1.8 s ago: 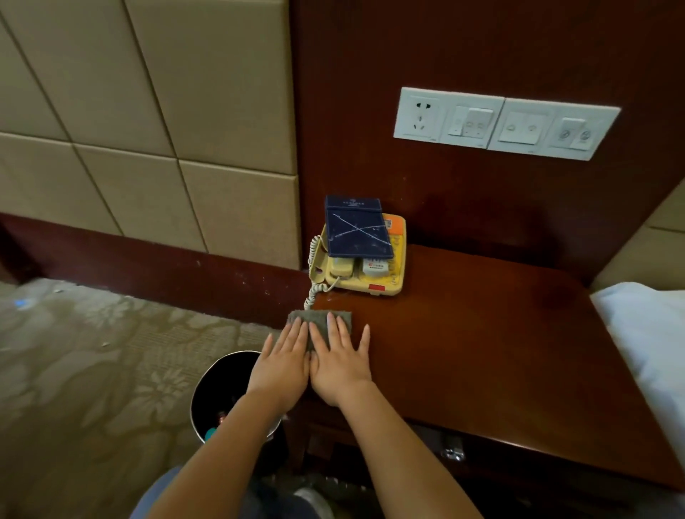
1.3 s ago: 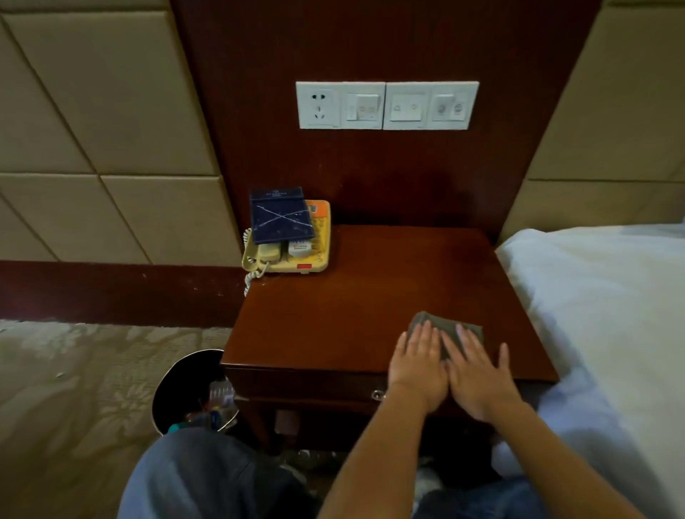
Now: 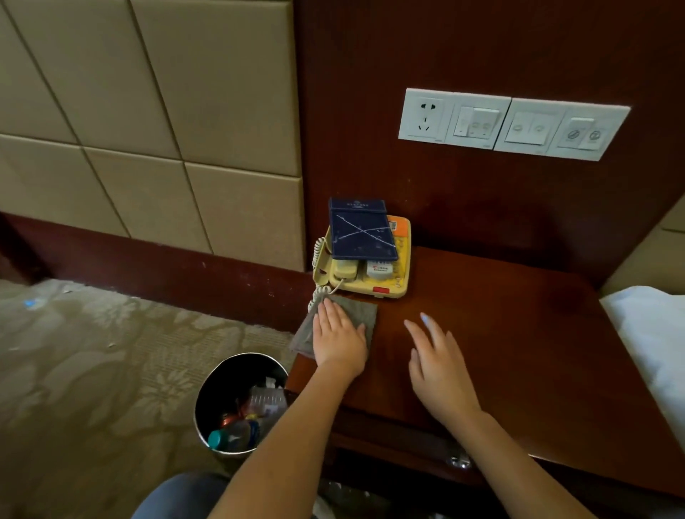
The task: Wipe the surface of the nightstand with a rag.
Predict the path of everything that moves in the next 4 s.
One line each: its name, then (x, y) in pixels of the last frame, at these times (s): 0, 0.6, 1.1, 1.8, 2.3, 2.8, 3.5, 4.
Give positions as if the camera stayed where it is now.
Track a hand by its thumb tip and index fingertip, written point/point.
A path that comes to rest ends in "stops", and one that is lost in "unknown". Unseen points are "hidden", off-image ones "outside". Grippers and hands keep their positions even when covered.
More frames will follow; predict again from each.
gray rag: (336, 325) (358, 329) (320, 321) (297, 379) (428, 428) (277, 375) (593, 433) (490, 405)
left hand: (359, 319)/(332, 297) (396, 348)/(394, 312) (321, 314)/(317, 323) (299, 374)/(295, 379) (458, 410)/(423, 445) (289, 369)/(274, 397) (629, 482)/(640, 436) (517, 454)/(516, 387)
right hand: (413, 349)/(406, 316) (395, 324)/(384, 299) (413, 332)/(402, 314) (385, 355)/(372, 340) (528, 435)/(519, 424) (516, 449)/(504, 448) (679, 476)/(674, 482) (609, 457)/(605, 449)

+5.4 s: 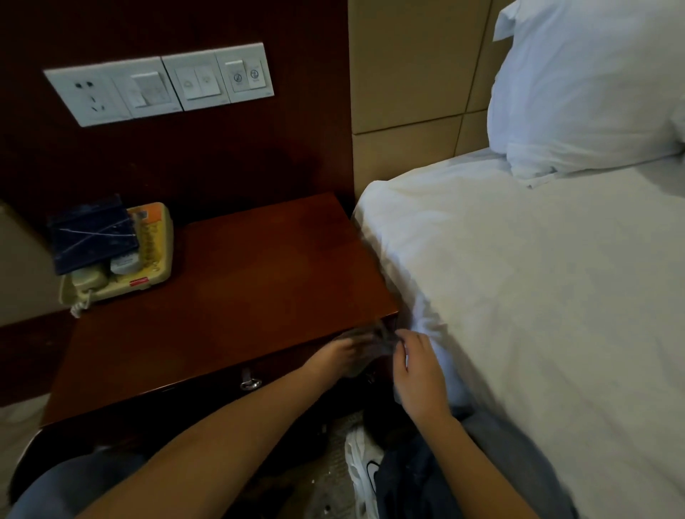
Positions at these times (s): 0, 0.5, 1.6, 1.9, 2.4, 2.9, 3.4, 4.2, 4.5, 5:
gray rag: (366, 345) (339, 357) (283, 365) (195, 368) (53, 401) (221, 408) (116, 446) (261, 391) (341, 349) (308, 351)
left hand: (342, 369)/(373, 364) (330, 381)/(365, 384) (253, 398)/(284, 371) (144, 419)/(179, 352) (85, 416)/(27, 425) (194, 394)/(228, 385) (119, 436)/(129, 419) (229, 398)/(258, 389) (327, 352)/(356, 349) (286, 359)/(310, 350)
right hand: (398, 342)/(395, 330) (384, 337)/(381, 325) (361, 349)/(360, 338) (294, 341)/(298, 330) (266, 342)/(263, 329) (325, 332)/(317, 316) (304, 343)/(296, 328) (310, 380)/(300, 383) (369, 339)/(360, 336) (408, 309)/(402, 313)

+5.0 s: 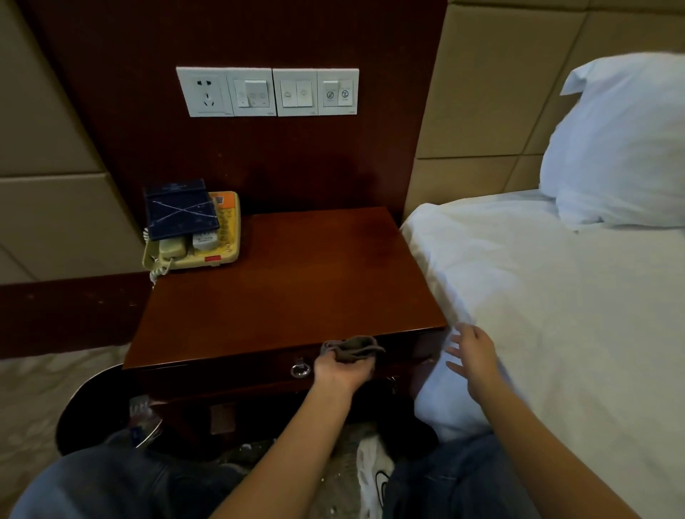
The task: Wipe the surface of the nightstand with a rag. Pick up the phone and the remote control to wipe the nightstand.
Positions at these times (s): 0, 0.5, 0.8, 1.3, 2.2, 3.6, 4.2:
gray rag: (352, 349) (431, 327) (370, 275) (277, 301) (272, 299) (272, 299) (277, 293)
yellow corded telephone: (193, 233) (193, 233) (193, 233) (193, 233) (192, 234) (142, 237) (103, 228)
white remote control: (204, 239) (204, 239) (204, 239) (204, 239) (204, 239) (151, 248) (113, 238)
dark blue notebook: (181, 210) (181, 210) (181, 210) (181, 210) (181, 210) (123, 214) (79, 203)
left hand: (337, 351)/(358, 347) (421, 318)/(451, 324) (356, 266)/(366, 269) (160, 273)/(169, 273) (154, 256)/(157, 259) (111, 255)/(130, 260) (68, 249)/(85, 257)
right hand: (460, 324)/(452, 327) (476, 313)/(464, 321) (407, 286)/(406, 280) (255, 291)/(254, 278) (246, 245)/(248, 238) (221, 252)/(224, 241) (246, 285)/(273, 262)

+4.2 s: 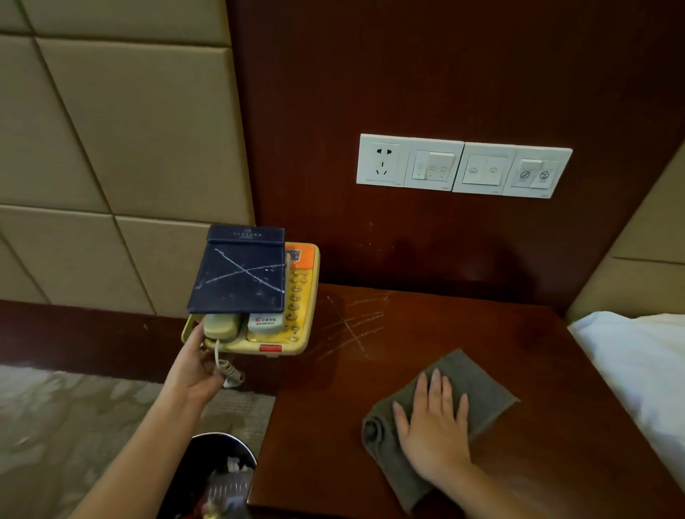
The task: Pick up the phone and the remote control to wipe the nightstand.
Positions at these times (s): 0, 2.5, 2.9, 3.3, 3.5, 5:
gray rag: (437, 422) (467, 326) (331, 316) (321, 320) (360, 322) (501, 333)
yellow corded telephone: (256, 301) hidden hidden hidden (269, 280) (334, 305)
white remote control: (267, 319) hidden hidden hidden (278, 291) (346, 315)
dark blue notebook: (241, 271) hidden hidden hidden (254, 256) (323, 278)
right hand: (393, 397)/(423, 367) (442, 313)/(450, 295) (308, 305)/(316, 281) (293, 317)/(291, 294) (339, 322)/(336, 297) (365, 295)/(360, 299)

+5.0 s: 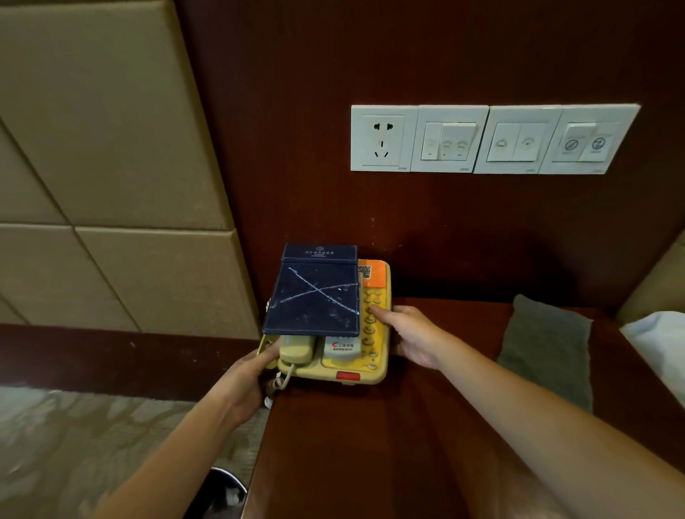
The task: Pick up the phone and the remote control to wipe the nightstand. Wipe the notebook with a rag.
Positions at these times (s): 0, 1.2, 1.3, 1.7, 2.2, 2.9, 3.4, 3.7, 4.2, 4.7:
gray rag: (547, 354) (554, 363) (552, 359) (571, 425) outside hidden hidden hidden hidden hidden
white remote control: (342, 345) (355, 366) stops
dark blue notebook: (315, 291) (323, 295) (322, 295) (331, 309) (436, 478) hidden hidden hidden hidden hidden
left hand: (284, 346)/(295, 349) (269, 302)/(275, 325) (287, 311)/(284, 325) (296, 342)/(303, 343) outside unknown
right hand: (369, 308)/(364, 312) (525, 364)/(529, 337) (533, 380)/(533, 364) (529, 441)/(507, 406) outside unknown

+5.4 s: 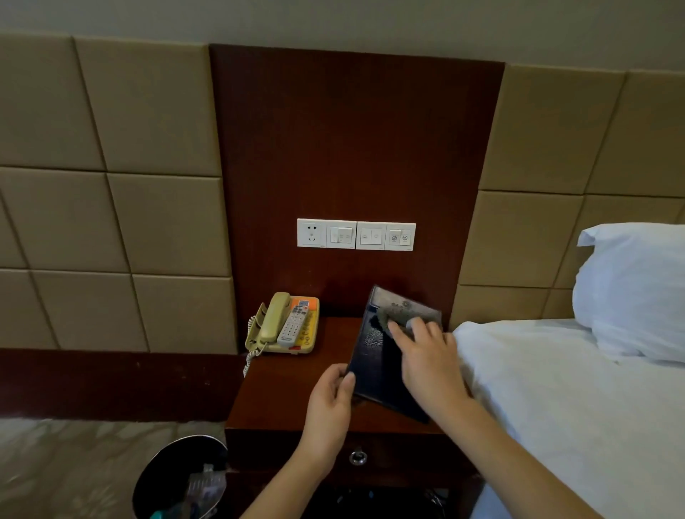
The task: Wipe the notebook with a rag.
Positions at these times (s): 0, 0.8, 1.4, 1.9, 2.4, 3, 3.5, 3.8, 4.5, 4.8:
gray rag: (405, 321) (376, 333) (375, 340) (398, 321) (418, 347) (359, 326) (349, 310) (383, 325) (360, 289) (339, 288)
dark blue notebook: (394, 353) (369, 327) (337, 300) (333, 319) (355, 368) (358, 378) (348, 358) (329, 354) (327, 327) (336, 350)
left hand: (352, 374)/(366, 372) (329, 357)/(343, 347) (318, 352)/(328, 341) (366, 373)/(366, 353) (321, 351)/(326, 344) (334, 350)/(343, 337) (324, 333)/(331, 321) (309, 331)/(315, 316) (300, 303)/(310, 301) (309, 320)/(320, 314)
right hand: (410, 360)/(397, 326) (352, 358)/(338, 328) (387, 368)/(359, 347) (395, 321)/(394, 319) (409, 340)/(407, 324) (358, 327)/(345, 321) (344, 310)/(344, 308) (376, 322)/(378, 324) (327, 291)/(325, 286) (336, 291)/(340, 285)

